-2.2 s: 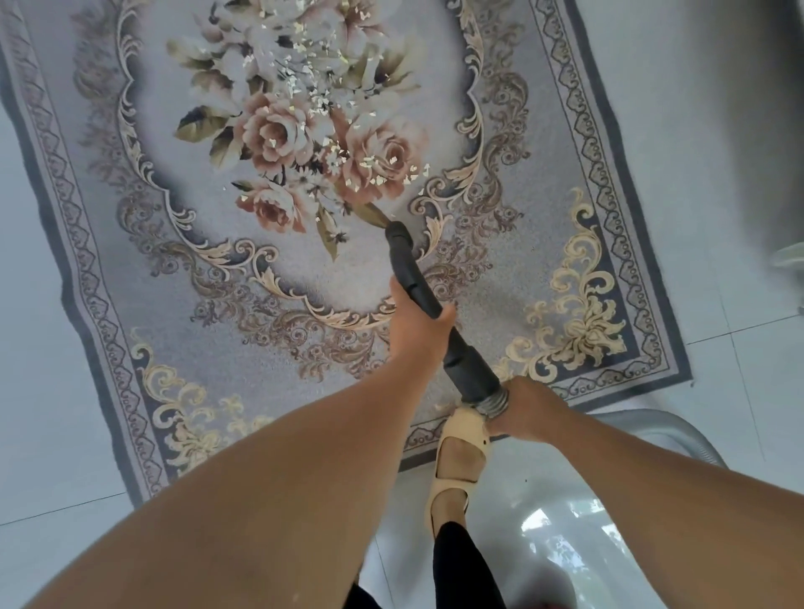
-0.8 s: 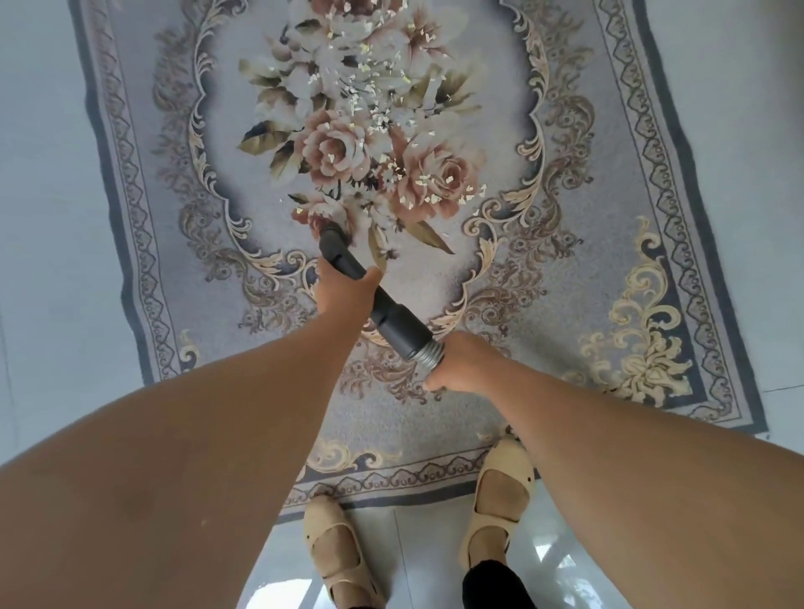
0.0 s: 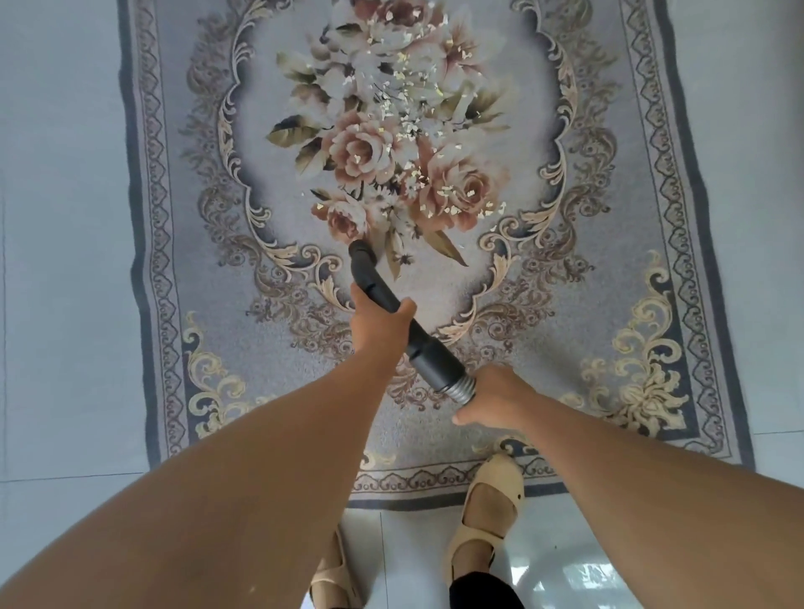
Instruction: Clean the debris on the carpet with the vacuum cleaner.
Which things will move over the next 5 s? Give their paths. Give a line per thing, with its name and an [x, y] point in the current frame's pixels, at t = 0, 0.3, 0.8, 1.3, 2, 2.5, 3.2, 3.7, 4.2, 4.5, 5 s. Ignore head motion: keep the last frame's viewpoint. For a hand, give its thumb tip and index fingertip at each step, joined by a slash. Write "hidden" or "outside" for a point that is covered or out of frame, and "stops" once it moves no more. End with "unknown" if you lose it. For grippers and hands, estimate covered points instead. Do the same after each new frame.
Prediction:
black vacuum wand with grey hose: [413, 331] [438, 339] [412, 273] [367, 286] [347, 285] [348, 198] [433, 216] [499, 304] [500, 284] [500, 286] [481, 282]
left hand: [405, 301]/[365, 282] [431, 306]/[387, 286] [410, 237]/[367, 224] [362, 251]/[321, 231] [342, 248]/[308, 229] [355, 163]/[329, 151] [443, 177]/[403, 168] [506, 262]/[459, 244] [510, 243]/[467, 219] [511, 248]/[465, 219] [496, 244]/[454, 216]
right hand: [456, 421]/[464, 406] [479, 438]/[485, 425] [447, 365]/[454, 355] [399, 378]/[406, 366] [376, 381]/[386, 370] [360, 282]/[380, 272] [463, 299]/[478, 292] [542, 396]/[547, 386] [529, 374]/[534, 363] [522, 376]/[530, 370] [496, 377]/[508, 365]

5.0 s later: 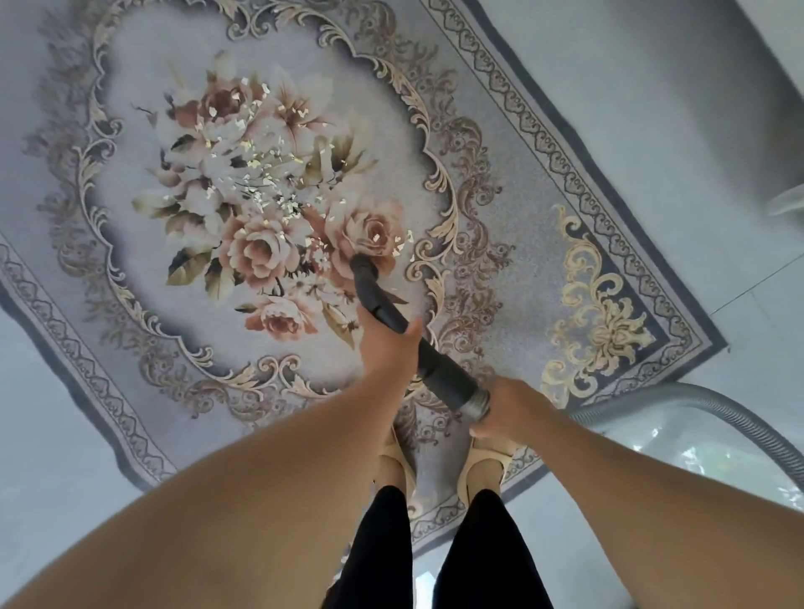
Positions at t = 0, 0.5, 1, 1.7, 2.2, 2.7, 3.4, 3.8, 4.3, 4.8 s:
black vacuum wand with grey hose: [421, 349] [415, 304] [462, 343] [470, 386] [396, 338] [356, 328] [374, 315] [332, 270] [350, 269] [359, 269]
left hand: [415, 315]/[368, 301] [421, 270]/[366, 248] [460, 307]/[408, 284] [463, 351]/[412, 332] [387, 301]/[348, 291] [345, 294]/[304, 285] [359, 282]/[314, 273] [319, 231]/[277, 230] [330, 234]/[288, 242] [341, 233]/[288, 233]
right hand: [474, 426]/[480, 404] [458, 385]/[470, 370] [502, 424]/[511, 411] [522, 465]/[526, 444] [446, 408]/[456, 387] [413, 395]/[421, 381] [430, 386]/[434, 374] [392, 341]/[401, 326] [421, 321]/[426, 306] [421, 337]/[426, 325]

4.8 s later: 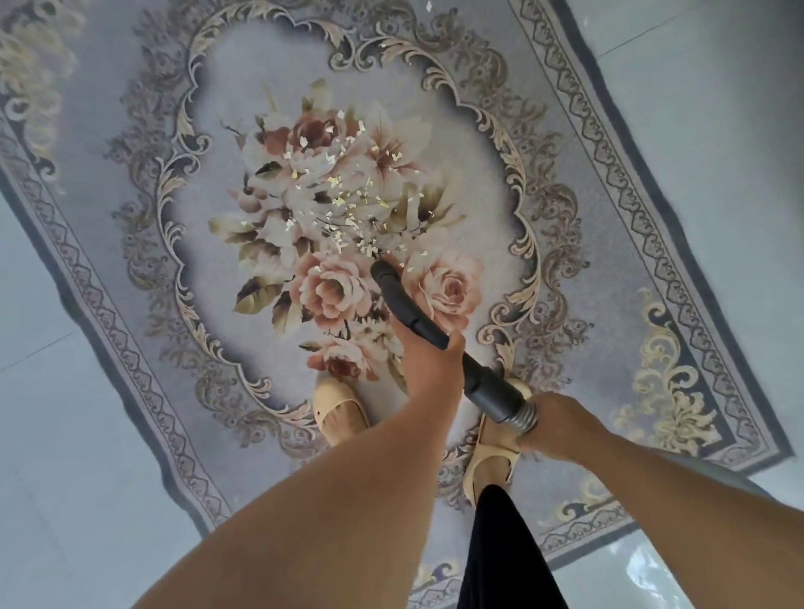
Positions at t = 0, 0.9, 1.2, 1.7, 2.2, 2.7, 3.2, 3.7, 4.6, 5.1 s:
black vacuum wand with grey hose: [464, 362] [481, 367] [456, 348] [473, 355] [400, 300] [471, 347] [417, 295] [442, 278] [457, 253] [477, 333]
left hand: [455, 327]/[394, 312] [471, 333]/[408, 316] [450, 309]/[399, 297] [468, 319]/[416, 300] [398, 259]/[358, 252] [464, 312]/[415, 292] [416, 258]/[375, 240] [440, 239]/[401, 222] [458, 219]/[426, 205] [481, 290]/[429, 265]
right hand: [517, 441]/[525, 430] [531, 449]/[538, 432] [510, 424]/[514, 406] [525, 434]/[528, 419] [445, 378]/[458, 360] [523, 431]/[527, 419] [454, 384]/[469, 372] [476, 364]/[487, 349] [487, 347]/[502, 336] [518, 423]/[528, 412]

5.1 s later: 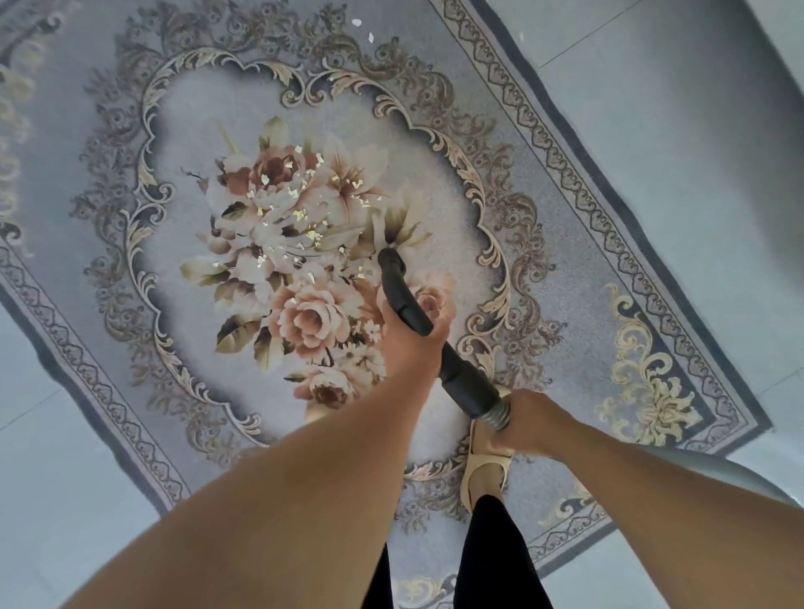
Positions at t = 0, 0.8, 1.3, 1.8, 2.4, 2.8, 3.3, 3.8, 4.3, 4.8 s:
black vacuum wand with grey hose: [446, 355] [428, 386] [345, 310] [383, 353] [340, 310] [307, 232] [368, 267] [325, 225] [353, 261] [377, 263]
left hand: [444, 313]/[394, 293] [422, 350]/[376, 328] [337, 273]/[306, 260] [373, 318]/[337, 304] [330, 273]/[295, 257] [298, 192]/[269, 182] [356, 230]/[315, 221] [320, 186]/[288, 171] [348, 223]/[311, 203] [373, 223]/[339, 203]
right hand: [495, 438]/[502, 427] [482, 474]/[488, 464] [392, 389]/[399, 372] [438, 430]/[442, 421] [392, 391]/[394, 382] [347, 314]/[363, 304] [416, 345]/[427, 335] [356, 306]/[374, 297] [376, 339]/[393, 328] [404, 341]/[415, 333]

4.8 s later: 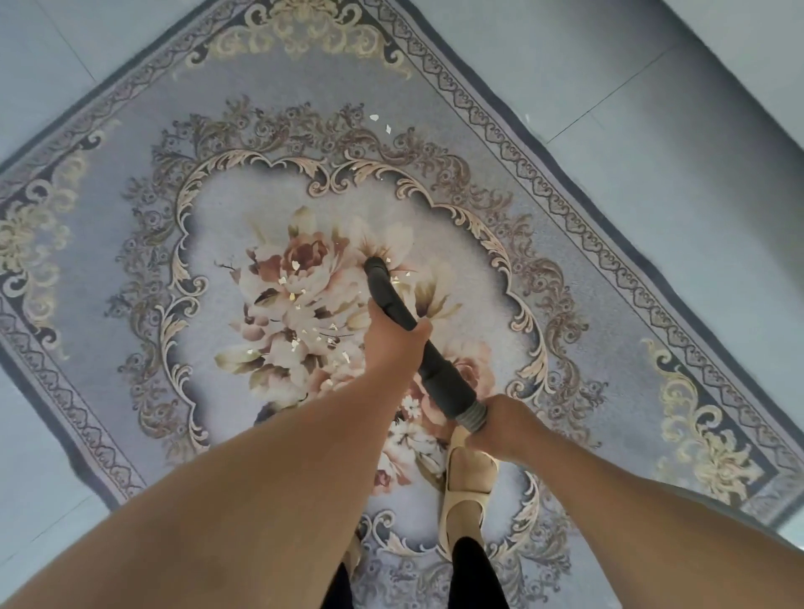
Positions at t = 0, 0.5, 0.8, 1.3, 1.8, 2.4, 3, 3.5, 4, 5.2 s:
black vacuum wand with grey hose: [428, 354] [419, 336] [434, 361] [433, 386] [448, 419] [407, 386] [397, 355] [393, 368] [367, 343] [378, 349]
left hand: [424, 318]/[385, 298] [417, 303]/[383, 286] [436, 325]/[401, 303] [427, 351]/[386, 329] [447, 386]/[397, 353] [407, 352]/[366, 324] [395, 320]/[357, 298] [391, 334]/[353, 301] [363, 311]/[331, 289] [377, 315]/[344, 291]
right hand: [464, 434]/[472, 421] [449, 413]/[465, 395] [464, 446]/[471, 435] [476, 470]/[478, 459] [491, 515]/[499, 512] [440, 472]/[445, 461] [425, 434]/[443, 414] [414, 462]/[428, 442] [401, 428]/[412, 415] [412, 434]/[417, 422]

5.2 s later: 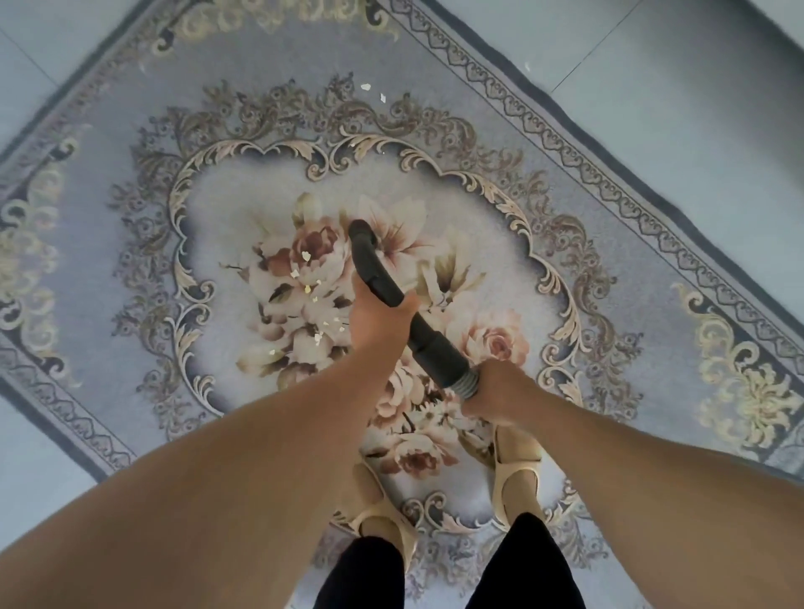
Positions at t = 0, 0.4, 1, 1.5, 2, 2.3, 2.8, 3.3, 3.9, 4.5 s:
black vacuum wand with grey hose: [417, 326] [437, 341] [348, 328] [325, 341] [367, 366] [318, 373] [424, 411] [357, 444] [409, 456] [415, 504]
left hand: [412, 290]/[371, 271] [431, 304]/[384, 276] [336, 290]/[293, 278] [307, 307]/[268, 299] [348, 333]/[303, 325] [302, 338]/[257, 333] [403, 377]/[349, 359] [339, 409]/[292, 407] [392, 425]/[344, 408] [397, 474]/[339, 455]
right hand: [465, 409]/[468, 396] [473, 427]/[480, 408] [404, 401]/[409, 380] [390, 408]/[398, 396] [433, 444]/[436, 415] [392, 437]/[394, 431] [479, 491]/[488, 473] [428, 503]/[437, 486] [476, 525]/[482, 518] [486, 576]/[490, 567]

